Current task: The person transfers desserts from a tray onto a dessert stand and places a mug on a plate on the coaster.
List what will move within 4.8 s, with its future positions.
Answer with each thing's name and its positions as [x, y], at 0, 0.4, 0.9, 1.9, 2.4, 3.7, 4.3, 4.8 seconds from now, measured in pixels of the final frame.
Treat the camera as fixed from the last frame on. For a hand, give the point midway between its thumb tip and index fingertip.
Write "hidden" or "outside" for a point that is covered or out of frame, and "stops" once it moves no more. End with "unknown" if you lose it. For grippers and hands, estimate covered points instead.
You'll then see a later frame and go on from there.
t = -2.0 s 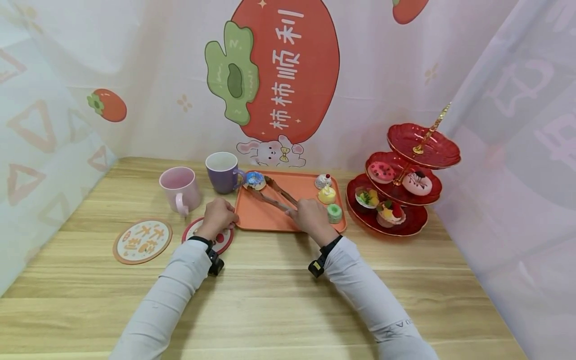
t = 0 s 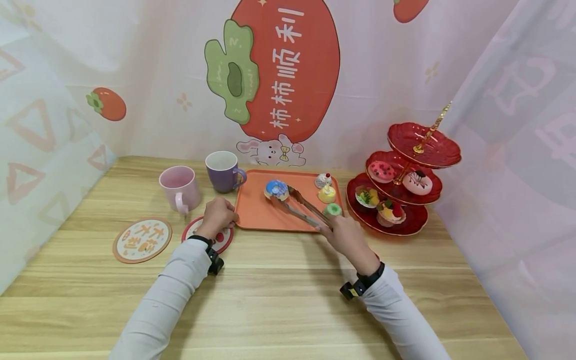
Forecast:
metal tongs with red handle: [307, 213] [314, 220] [324, 225] [357, 223] [372, 224] [426, 224] [446, 229] [448, 228]
blue glazed donut: [276, 190] [282, 197] [290, 200] [322, 190] [335, 189] [388, 175] [410, 182] [411, 184]
right hand: [319, 231] [328, 241] [337, 247] [372, 244] [387, 246] [443, 249] [468, 254] [470, 253]

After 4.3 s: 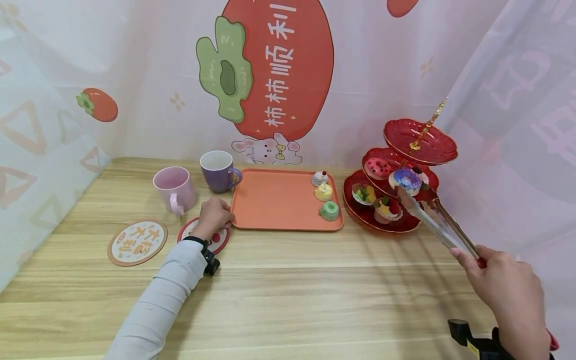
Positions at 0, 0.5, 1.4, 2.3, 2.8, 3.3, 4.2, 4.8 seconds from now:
metal tongs with red handle: [443, 227] [445, 226] [440, 225] [388, 229] [369, 237] [364, 238] [362, 236] [358, 235]
right hand: [465, 251] [466, 251] [461, 254] [405, 257] [385, 264] [381, 266] [378, 263] [374, 260]

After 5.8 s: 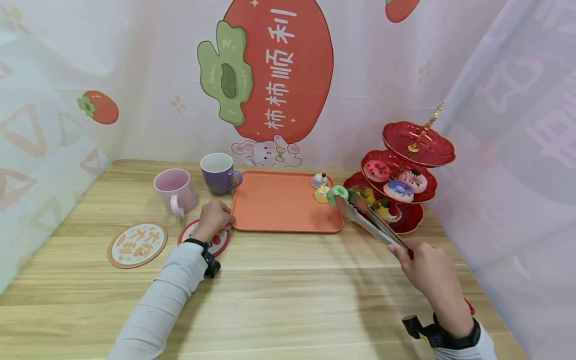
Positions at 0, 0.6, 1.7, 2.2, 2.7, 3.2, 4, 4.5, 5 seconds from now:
metal tongs with red handle: [375, 225] [390, 215] [440, 181] [444, 172] [441, 167] [439, 166] [436, 167] [416, 168] [398, 174]
small green cake: [337, 195] [346, 182] [395, 138] [404, 134] [401, 133] [401, 134] [396, 139] stops
right hand: [392, 252] [412, 239] [469, 213] [474, 205] [466, 196] [461, 196] [461, 197] [438, 202] [418, 204]

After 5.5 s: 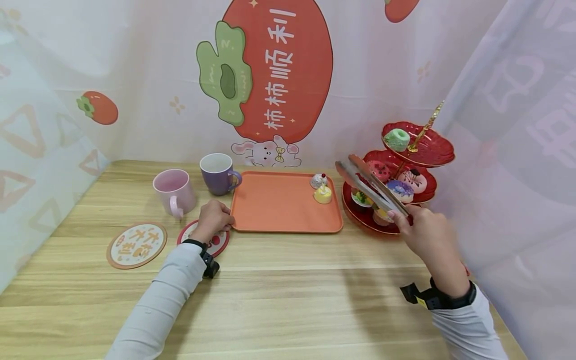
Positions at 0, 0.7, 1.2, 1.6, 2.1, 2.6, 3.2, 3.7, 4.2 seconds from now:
metal tongs with red handle: [373, 189] [355, 203] [347, 209] [345, 209] [344, 209] [345, 209] [342, 207] [347, 212] [362, 213]
right hand: [395, 215] [374, 228] [361, 233] [357, 232] [356, 232] [356, 233] [358, 232] [368, 238] [383, 233]

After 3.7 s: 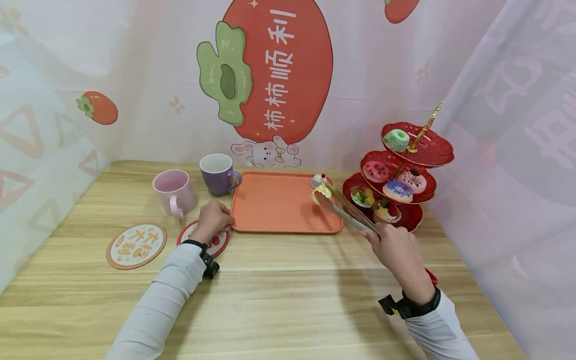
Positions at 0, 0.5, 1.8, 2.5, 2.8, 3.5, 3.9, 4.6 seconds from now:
metal tongs with red handle: [347, 212] [362, 213] [436, 190] [481, 185] [483, 182] [474, 179] stops
small yellow cake: [321, 195] [331, 189] [394, 151] [441, 143] [444, 143] [438, 145] [430, 148] [430, 148]
right hand: [367, 238] [382, 233] [464, 221] [507, 224] [508, 215] [496, 212] [492, 210] [494, 215]

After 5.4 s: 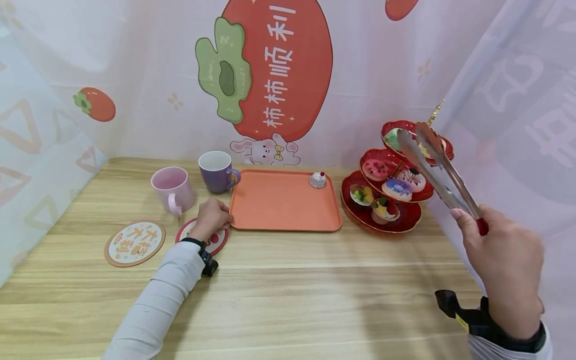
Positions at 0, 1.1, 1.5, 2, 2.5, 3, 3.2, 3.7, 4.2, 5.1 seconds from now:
metal tongs with red handle: [440, 178] [368, 186] [355, 195] [344, 199] [339, 199] [337, 198] [338, 198] [338, 198] [337, 198] [340, 203]
right hand: [465, 220] [388, 216] [374, 220] [360, 225] [352, 223] [349, 220] [349, 219] [349, 219] [349, 220] [355, 228]

